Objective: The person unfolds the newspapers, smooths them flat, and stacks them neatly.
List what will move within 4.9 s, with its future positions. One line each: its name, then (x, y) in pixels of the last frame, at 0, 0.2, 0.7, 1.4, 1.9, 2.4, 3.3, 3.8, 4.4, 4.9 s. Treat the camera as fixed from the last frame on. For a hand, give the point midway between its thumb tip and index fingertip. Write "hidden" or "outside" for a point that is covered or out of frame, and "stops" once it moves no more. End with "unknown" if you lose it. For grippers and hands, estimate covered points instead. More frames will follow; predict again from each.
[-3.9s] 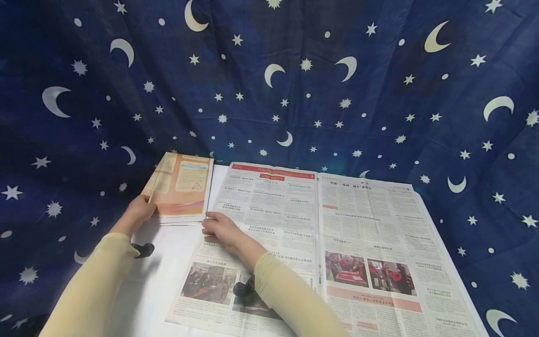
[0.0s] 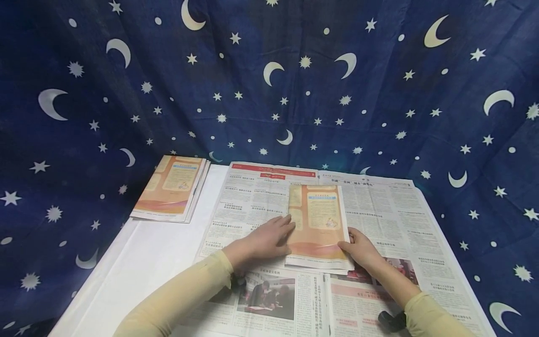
newspaper with orange back page: (318, 226) (317, 226) (316, 225) (315, 223) (306, 216) (285, 215) (283, 219) (283, 223) (285, 222) (292, 225)
left hand: (294, 238) (295, 241) (293, 244) (293, 242) (288, 202) (265, 185) (236, 198) (233, 204) (234, 207) (239, 210)
right hand: (343, 237) (344, 236) (345, 237) (342, 245) (316, 225) (274, 220) (320, 220) (352, 222) (342, 220) (348, 221)

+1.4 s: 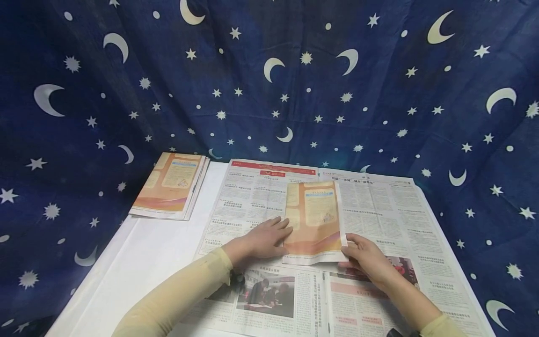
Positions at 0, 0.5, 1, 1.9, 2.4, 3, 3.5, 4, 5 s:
newspaper with orange back page: (315, 221) (307, 214) (285, 213) (283, 217) (283, 221) (285, 220) (291, 223) (300, 230) (301, 231)
left hand: (293, 240) (288, 200) (265, 183) (235, 196) (233, 202) (234, 205) (239, 208) (246, 213) (246, 212)
right hand: (342, 243) (317, 223) (274, 219) (320, 218) (352, 220) (342, 218) (348, 219) (357, 227) (359, 229)

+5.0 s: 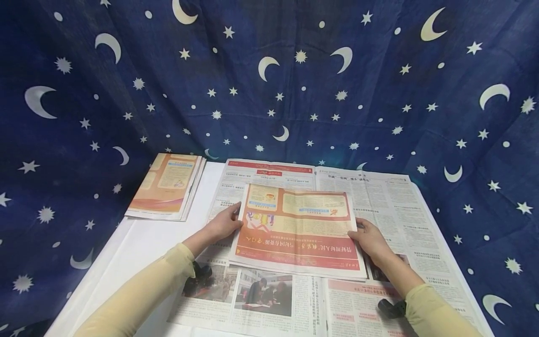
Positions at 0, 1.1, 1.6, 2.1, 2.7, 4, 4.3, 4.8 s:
left hand: (243, 212) (243, 209) (250, 222) (248, 223) (247, 218) (249, 205) (248, 192) (250, 183)
right hand: (355, 226) (355, 225) (356, 222) (361, 226) (356, 227) (355, 210) (359, 202) (362, 194)

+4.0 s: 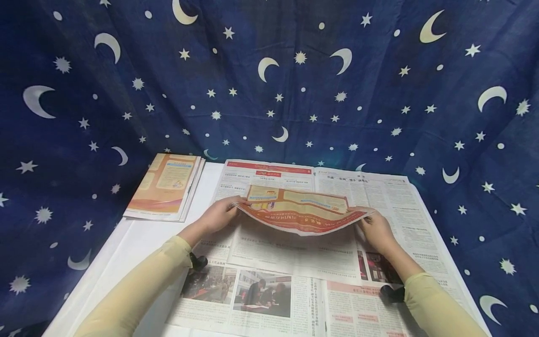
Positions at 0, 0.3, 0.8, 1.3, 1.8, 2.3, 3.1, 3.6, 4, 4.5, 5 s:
newspaper with orange back page: (298, 227) (297, 229) (297, 225) (297, 224) (298, 223) (303, 227) (313, 234) (315, 238) stops
left hand: (248, 205) (248, 193) (249, 184) (250, 190) (247, 198) (251, 200) (261, 205) (263, 207) (262, 206) (266, 203) (318, 233)
right hand: (354, 211) (358, 203) (362, 195) (353, 208) (353, 208) (359, 209) (369, 221) (370, 225) stops

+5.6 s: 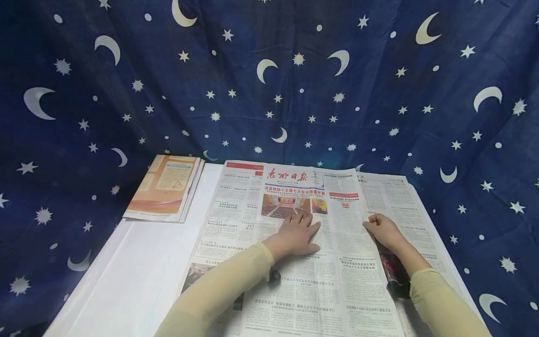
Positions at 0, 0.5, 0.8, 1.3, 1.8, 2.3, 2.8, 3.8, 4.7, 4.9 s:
right hand: (369, 226) (371, 224) (373, 225) (369, 225) (367, 224) (364, 224) (361, 223) (354, 221) (349, 222) (355, 222)

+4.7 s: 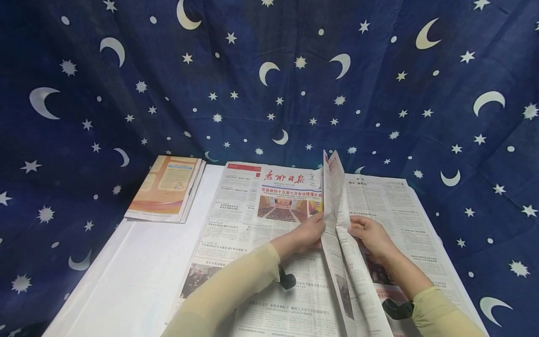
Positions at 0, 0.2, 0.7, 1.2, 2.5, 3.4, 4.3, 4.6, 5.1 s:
left hand: (330, 217) (325, 212) (301, 198) (272, 186) (215, 174) (200, 203) (204, 218) stops
right hand: (349, 224) (355, 224) (372, 225) (387, 223) (433, 227) (439, 234) (435, 244) (435, 246) (435, 249)

